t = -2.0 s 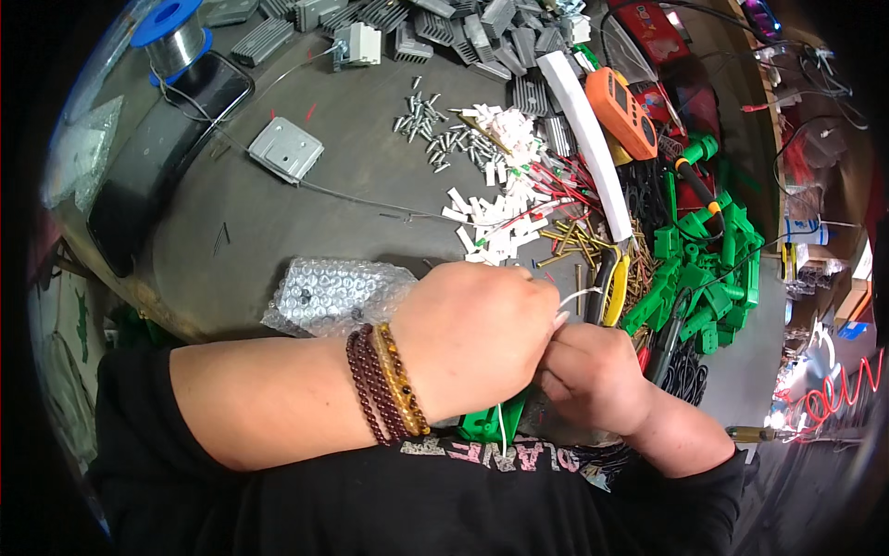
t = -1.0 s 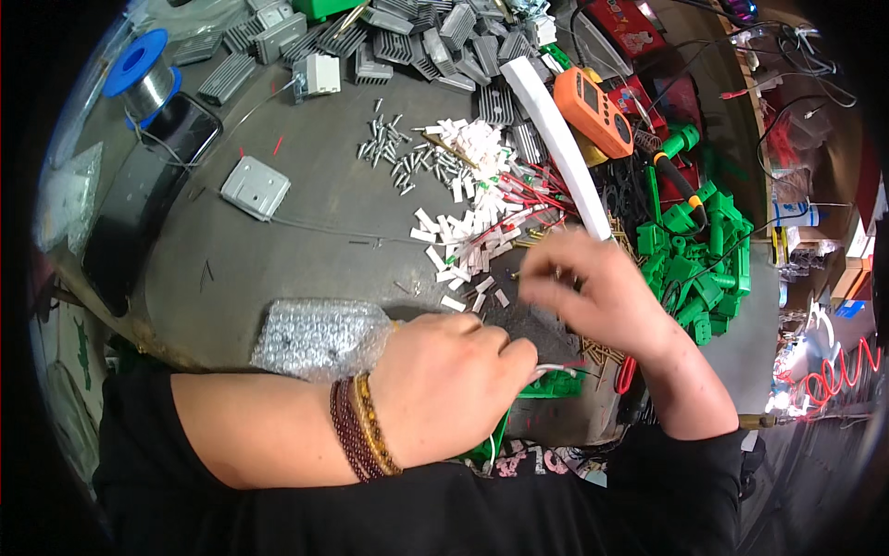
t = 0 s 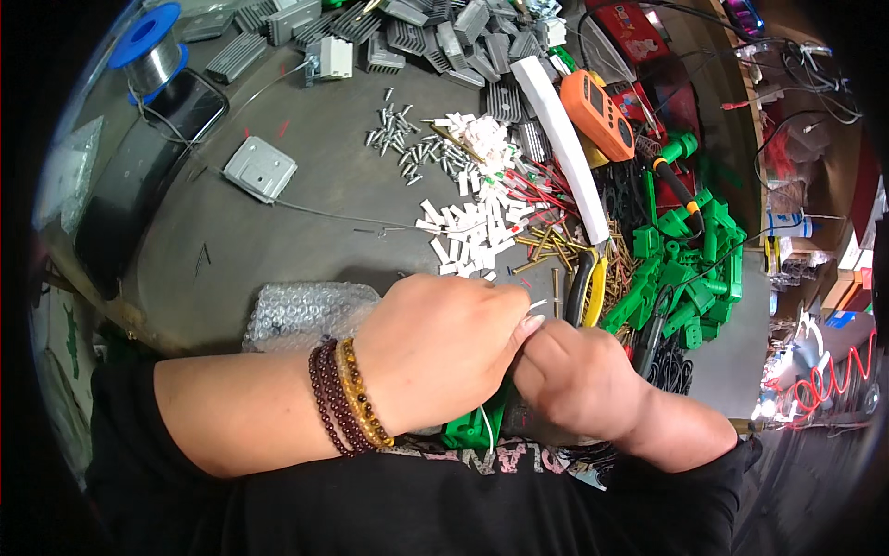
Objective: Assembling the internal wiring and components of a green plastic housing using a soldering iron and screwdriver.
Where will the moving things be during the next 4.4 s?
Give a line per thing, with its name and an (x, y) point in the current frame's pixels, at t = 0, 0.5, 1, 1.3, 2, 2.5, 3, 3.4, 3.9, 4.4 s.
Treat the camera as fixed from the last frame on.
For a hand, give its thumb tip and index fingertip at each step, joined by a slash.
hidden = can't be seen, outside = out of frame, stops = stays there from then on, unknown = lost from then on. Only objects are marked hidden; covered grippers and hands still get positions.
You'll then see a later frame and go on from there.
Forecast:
green plastic housing with wires and bubble-wrapped plate: (486, 409) (486, 409) (486, 409) (486, 409) (486, 409) (511, 386) (523, 386) (537, 384) (510, 402) (503, 428)
left hand: (530, 324)/(493, 326) (533, 321)/(491, 328) (516, 330)/(497, 324) (507, 338)/(510, 326) (495, 348)/(503, 330) (515, 353)/(536, 336) (523, 341)/(555, 326) (538, 344)/(547, 336) (523, 364)/(531, 337) (570, 357)/(563, 335)
right hand: (536, 383)/(537, 378) (514, 363)/(517, 336) (538, 354)/(534, 331) (546, 343)/(548, 329) (547, 313)/(550, 323) (552, 313)/(559, 325) (564, 293)/(562, 299) (581, 298)/(564, 300) (529, 362)/(543, 326) (517, 345)/(510, 329)

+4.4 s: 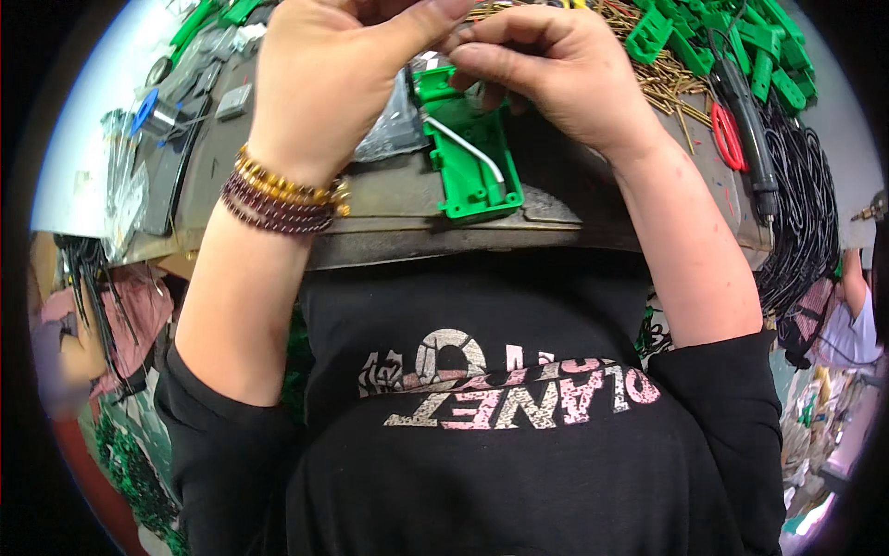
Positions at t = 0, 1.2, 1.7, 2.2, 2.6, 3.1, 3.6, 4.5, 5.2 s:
green plastic housing with wires and bubble-wrapped plate: (461, 128) (438, 132) (420, 142) (471, 99) (454, 107) (455, 99) (459, 107) stops
left hand: (456, 1)/outside (349, 74)/(351, 74) (326, 77)/(323, 75) (408, 68)/(402, 69) (427, 61)/(425, 59) (437, 45)/(441, 36) (440, 41)/(443, 31) stops
right hand: (457, 61)/(446, 58) (477, 87)/(466, 70) (478, 100)/(461, 83) (529, 103)/(508, 92) (455, 76)/(446, 70) (452, 53)/(450, 51) stops

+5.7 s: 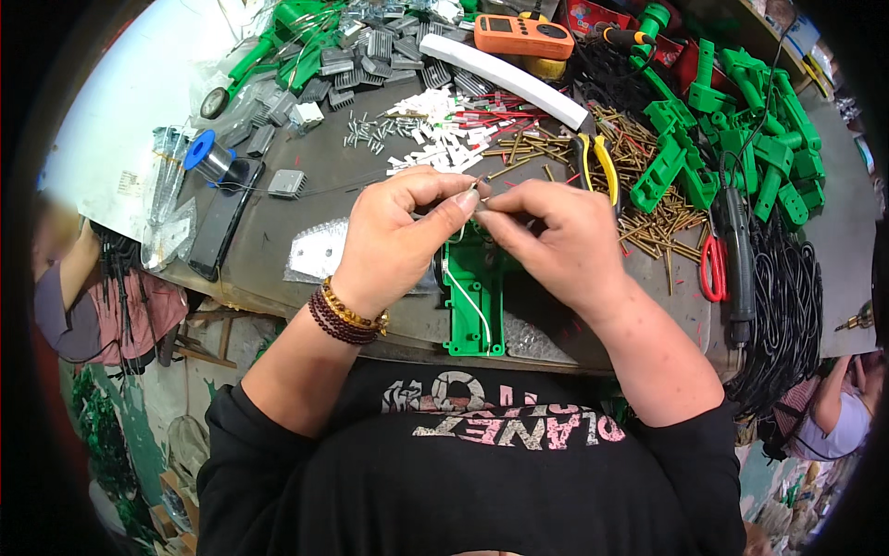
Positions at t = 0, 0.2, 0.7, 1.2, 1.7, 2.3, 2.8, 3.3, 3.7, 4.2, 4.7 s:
green plastic housing with wires and bubble-wrapped plate: (474, 272) (476, 265) (472, 267) (474, 271) (485, 285) (481, 291) (483, 288) (482, 286) (479, 261) (481, 278) (481, 278)
left hand: (471, 200)/(476, 191) (475, 211)/(478, 202) (479, 227)/(485, 220) (503, 239)/(498, 226) (504, 231)/(497, 217) (497, 231)/(493, 219) (510, 233)/(489, 224) (508, 252)/(493, 240) (478, 192)/(449, 132) (458, 192)/(426, 128) (462, 293)/(465, 288)
right hand: (486, 220)/(495, 209) (516, 209)/(513, 185) (519, 230)/(507, 205) (529, 221)/(534, 212) (529, 226)/(533, 218) (534, 226)/(538, 222) (533, 232)/(537, 222) (532, 243)/(538, 242) (526, 215)/(507, 196) (538, 253)/(530, 238) (510, 236)/(508, 224)

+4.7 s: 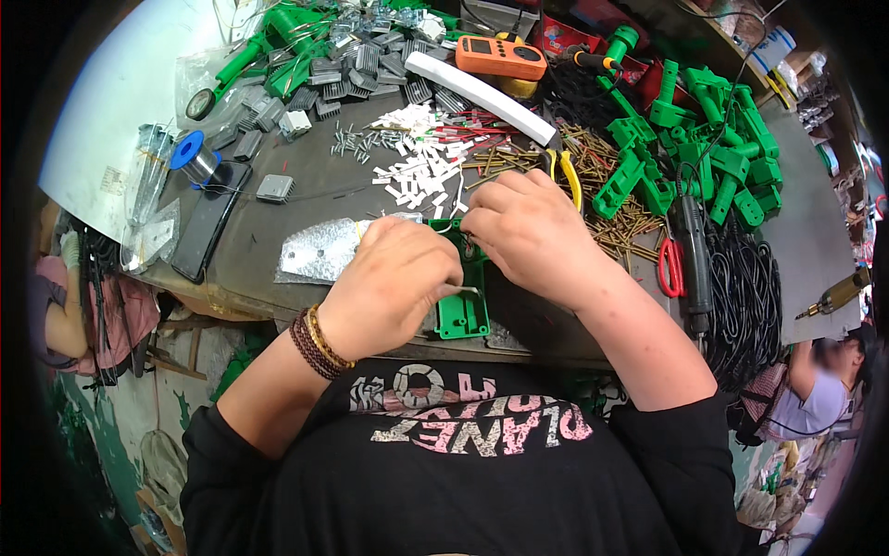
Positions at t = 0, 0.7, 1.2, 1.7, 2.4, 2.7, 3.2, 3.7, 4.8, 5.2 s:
green plastic housing with wires and bubble-wrapped plate: (467, 261) (467, 261) (467, 261) (467, 261) (467, 261) (467, 261) (467, 261) (467, 261) (443, 258) (461, 243)
black power cord: hidden hidden hidden hidden hidden hidden hidden hidden (734, 304) (801, 231)
left hand: (445, 289)/(448, 284) (458, 256)/(451, 246) (472, 258)/(472, 248) (473, 252)/(472, 243) (485, 257)/(480, 246) (481, 259)/(479, 254) (486, 269)/(473, 261) (485, 268)/(474, 255) (366, 297)/(377, 209) (560, 381)/(601, 286)
right hand: (485, 239)/(484, 227) (539, 229)/(537, 217) (506, 260)/(500, 244) (513, 249)/(513, 235) (519, 254)/(520, 243) (514, 257)/(520, 247) (515, 266)/(521, 259) (512, 272)/(517, 251) (721, 286)/(738, 289) (806, 233)/(783, 238)

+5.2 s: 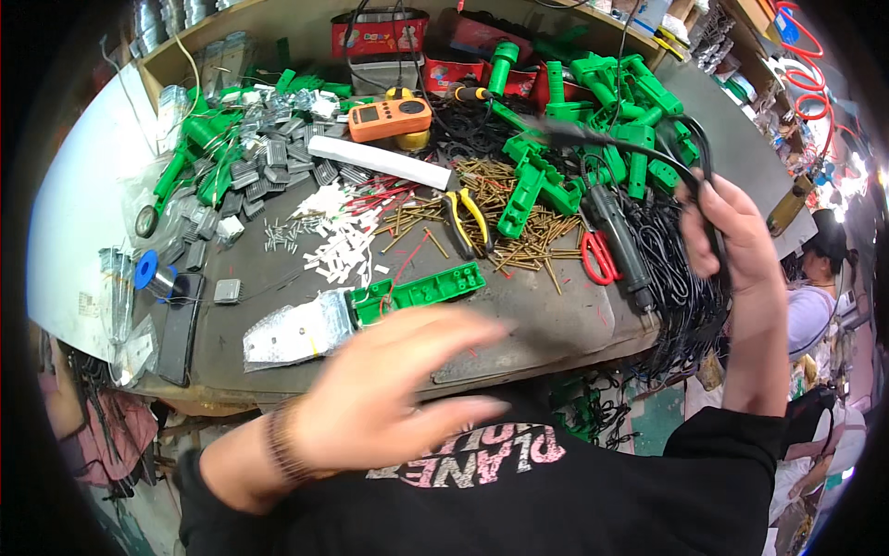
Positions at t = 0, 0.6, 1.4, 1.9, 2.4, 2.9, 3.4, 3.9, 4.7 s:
black power cord: (699, 178) (575, 293) (593, 264) (589, 254) (576, 240) (576, 243) (579, 244) (576, 245) (565, 247)
small white insulating sleeve: hidden hidden hidden hidden (423, 341) (432, 348) (463, 343) (440, 355) hidden
left hand: (480, 399)/(484, 313) (450, 376)/(448, 363) (426, 201)/(417, 202) (374, 298)/(380, 277) (412, 357)/(412, 338) (421, 363)/(418, 347) (454, 373)/(447, 330) (362, 367)/(350, 361) (341, 349)/(316, 316)
right hand: (703, 178)/(683, 192) (564, 242)/(587, 204) (464, 350)/(477, 344) (468, 336)/(454, 328) (451, 344)/(452, 337) (447, 365)/(444, 339) (474, 356)/(449, 321) (463, 355)/(463, 353) (456, 337)/(453, 342)

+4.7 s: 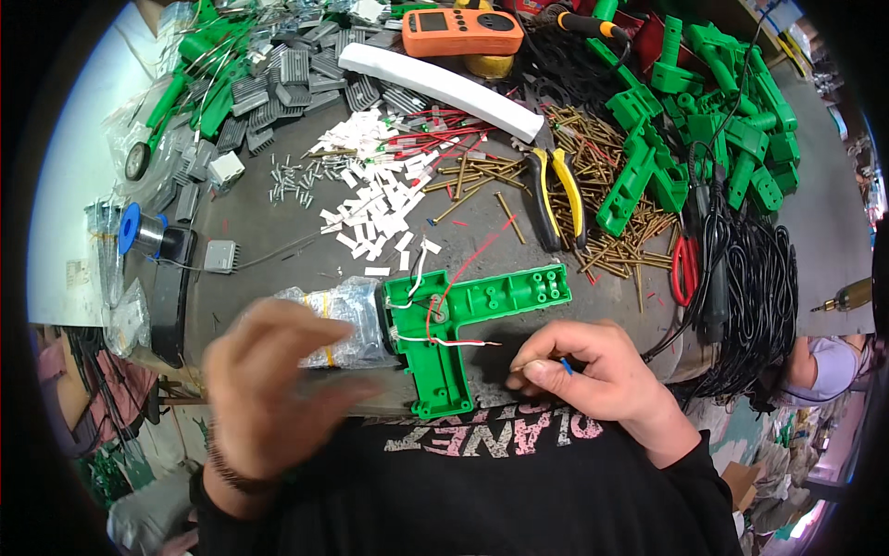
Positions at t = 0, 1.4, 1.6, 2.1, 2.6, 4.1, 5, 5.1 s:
black power cord: (692, 289) (676, 277) (673, 266) hidden hidden (676, 298) hidden hidden
left hand: (374, 375)/(339, 327) (466, 360)/(471, 345) (454, 362)/(462, 347) (502, 352)/(494, 342) (495, 363)/(482, 358) (506, 306)/(506, 298) (541, 314)/(534, 306) (544, 302)/(537, 298)
right hand: (528, 364)/(520, 364) (516, 362)/(511, 356) (506, 334)/(508, 328) (555, 328)/(568, 316) (529, 355)/(539, 336) (538, 284)/(549, 279) (586, 271)/(593, 274) (611, 245)/(614, 258)

